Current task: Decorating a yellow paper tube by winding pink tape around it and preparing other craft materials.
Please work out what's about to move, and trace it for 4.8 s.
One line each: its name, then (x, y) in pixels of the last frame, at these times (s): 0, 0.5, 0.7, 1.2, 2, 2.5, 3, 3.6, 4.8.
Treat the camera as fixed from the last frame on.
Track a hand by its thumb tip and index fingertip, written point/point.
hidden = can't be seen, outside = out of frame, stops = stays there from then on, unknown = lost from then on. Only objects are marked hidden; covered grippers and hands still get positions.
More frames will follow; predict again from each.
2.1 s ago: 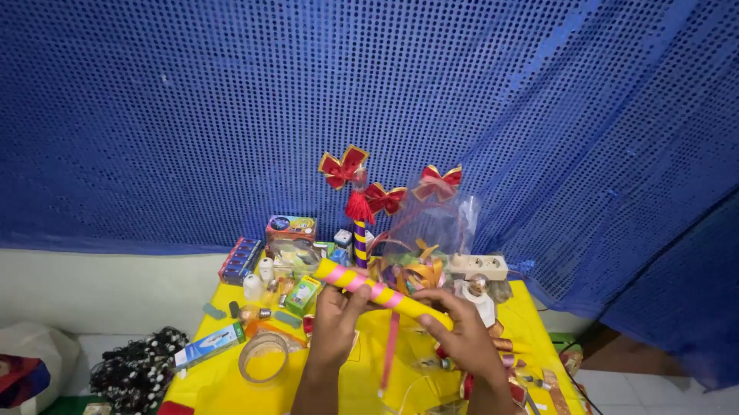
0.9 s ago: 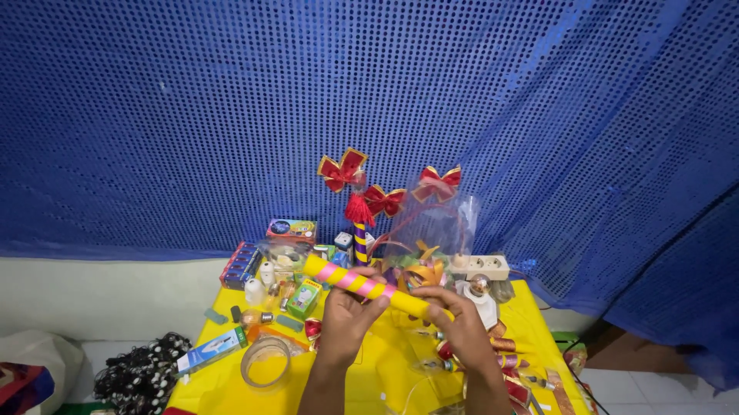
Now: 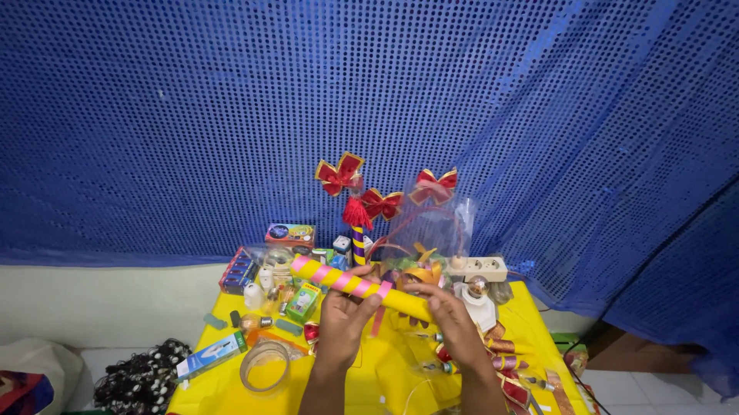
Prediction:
yellow tube with pink spiral and bulb tip: (352, 285) (353, 282) (353, 284) (350, 283) (345, 284) (344, 284) (340, 282) (336, 281) (329, 285)
right hand: (430, 298)/(406, 289) (408, 318)/(402, 295) (418, 313)/(404, 296) (414, 313)/(403, 292) (420, 303)/(403, 302) (410, 313)/(406, 293) stops

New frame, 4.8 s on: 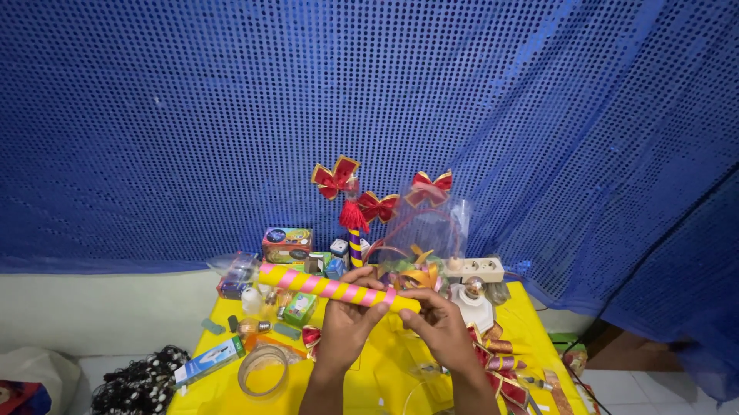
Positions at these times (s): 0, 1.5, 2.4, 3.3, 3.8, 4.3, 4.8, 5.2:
yellow tube with pink spiral and bulb tip: (326, 288) (317, 292) (316, 310) (322, 303) (324, 304) (324, 307) stops
left hand: (385, 307)/(370, 269) (390, 311)/(364, 268) (398, 326)/(381, 282) (394, 325)/(387, 304) (396, 324)/(387, 304) (397, 324)/(388, 305) (404, 321)/(386, 306) (404, 322)/(385, 306)
right hand: (403, 315)/(399, 297) (401, 323)/(404, 298) (415, 311)/(409, 311) (419, 308)/(414, 306) (414, 308)/(413, 306) stops

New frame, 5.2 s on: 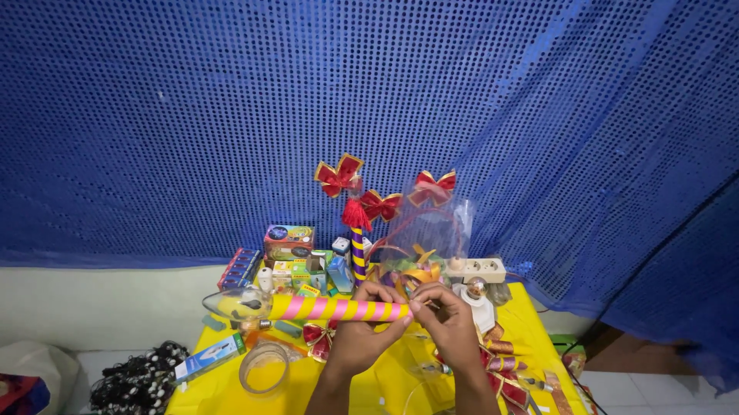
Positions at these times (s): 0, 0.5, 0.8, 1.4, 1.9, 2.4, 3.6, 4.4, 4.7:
yellow tube with pink spiral and bulb tip: (323, 309) (321, 318) (320, 328) (321, 332) (327, 346) (331, 351) (340, 355) (322, 337) (322, 338)
left hand: (407, 321)/(388, 305) (405, 322)/(388, 306) (401, 319)/(383, 307) (402, 322)/(385, 309) (405, 323)/(390, 313) (406, 324)/(393, 315) (405, 326)/(396, 318) (399, 324)/(384, 308) (400, 325)/(383, 310)
right hand: (414, 308)/(415, 307) (418, 306)/(418, 289) (433, 306)/(418, 285) (409, 311)/(405, 287) (412, 312)/(401, 290) (414, 308)/(402, 297) (421, 301)/(403, 293) (407, 311)/(400, 294) (416, 311)/(401, 296)

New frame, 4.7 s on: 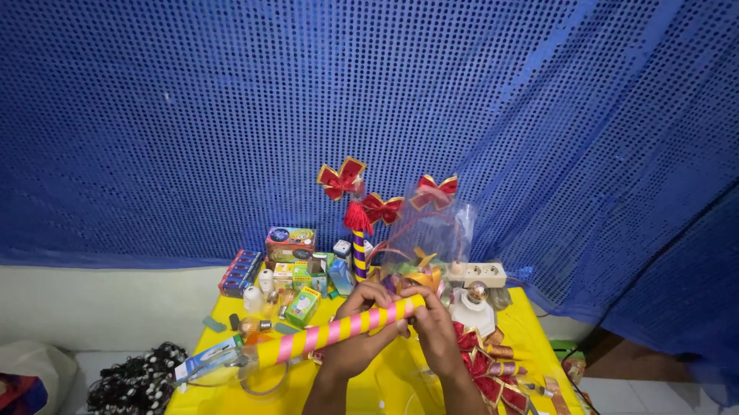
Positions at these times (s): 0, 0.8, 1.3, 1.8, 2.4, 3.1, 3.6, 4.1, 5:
yellow tube with pink spiral and bulb tip: (323, 335) (338, 303) (404, 299) (411, 285) (378, 374) outside outside outside outside
left hand: (402, 323)/(384, 308) (405, 323)/(392, 309) (420, 369)/(406, 359) (406, 322)/(388, 277) (352, 367)/(361, 352) outside/(363, 401) (345, 405)/(349, 390) (309, 399)/(332, 375) (354, 410)/(367, 398)
right hand: (417, 309)/(402, 295) (431, 297)/(420, 282) (405, 318)/(401, 294) (418, 287)/(415, 274) (381, 363)/(373, 354) outside outside/(363, 413) outside outside/(374, 408)

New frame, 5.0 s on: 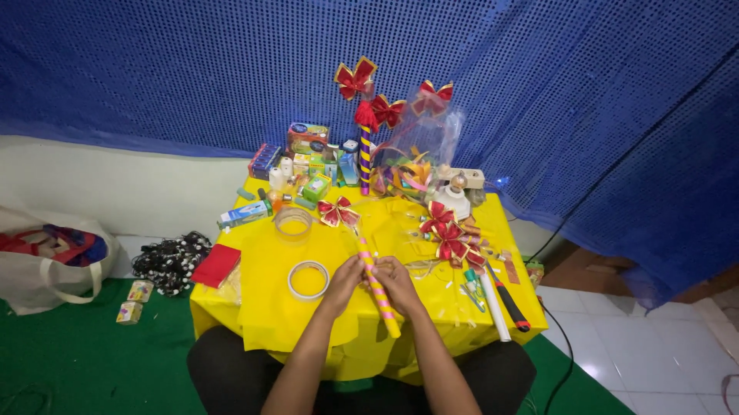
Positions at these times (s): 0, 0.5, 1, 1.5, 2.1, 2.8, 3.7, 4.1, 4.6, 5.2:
yellow tube with pink spiral and bulb tip: (374, 280) (364, 277) (363, 278) (360, 277) (361, 280) (377, 294) (372, 305) stops
thin pale ribbon strip: (420, 266) (420, 266) (411, 260) (405, 259) (401, 269) (399, 266) (399, 253) (401, 248) (411, 240) (408, 248)
left hand: (360, 261)/(369, 257) (355, 260)/(359, 256) (351, 256)/(352, 253) (350, 255)/(348, 254) (351, 256)/(350, 253) (382, 277)/(385, 262) (376, 285)/(380, 268) (370, 278)/(379, 269) (369, 276)/(377, 268) (361, 275)/(381, 266)
right hand: (370, 268)/(375, 260) (389, 262)/(391, 258) (390, 280)/(392, 273) (386, 271)/(386, 270) (405, 261)/(404, 258) (387, 275)/(384, 274) (384, 281)/(380, 283) (382, 282)/(377, 284) stops

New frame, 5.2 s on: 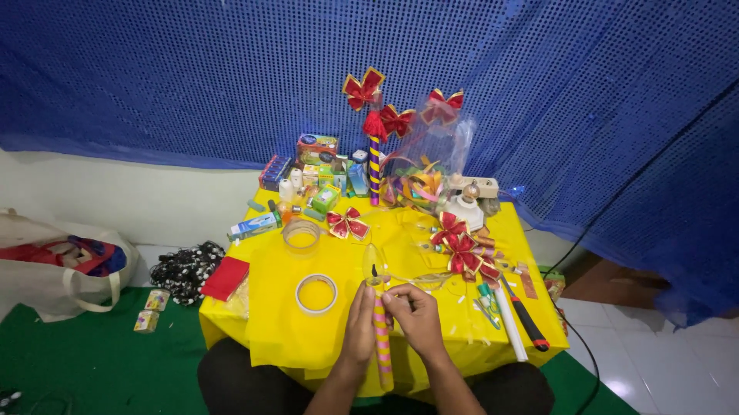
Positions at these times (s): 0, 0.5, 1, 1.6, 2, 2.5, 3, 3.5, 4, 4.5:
yellow tube with pink spiral and bulb tip: (380, 322) (401, 302) (430, 225) (413, 212) (408, 208) (402, 206) stops
thin pale ribbon strip: (404, 282) (420, 272) (448, 198) (431, 188) (430, 188) (429, 193) stops
left hand: (369, 291)/(389, 281) (390, 267)/(410, 269) (413, 179)/(438, 197) (398, 170)/(423, 171) (397, 170)/(416, 173) (387, 172)/(413, 171) (387, 171)/(411, 171) (388, 172)/(412, 172) (408, 181)/(407, 164) (402, 178)/(404, 167)
right hand: (387, 300)/(384, 299) (412, 280)/(410, 279) (451, 200)/(446, 201) (439, 191)/(436, 194) (439, 193)/(437, 195) (439, 195)/(436, 197) stops

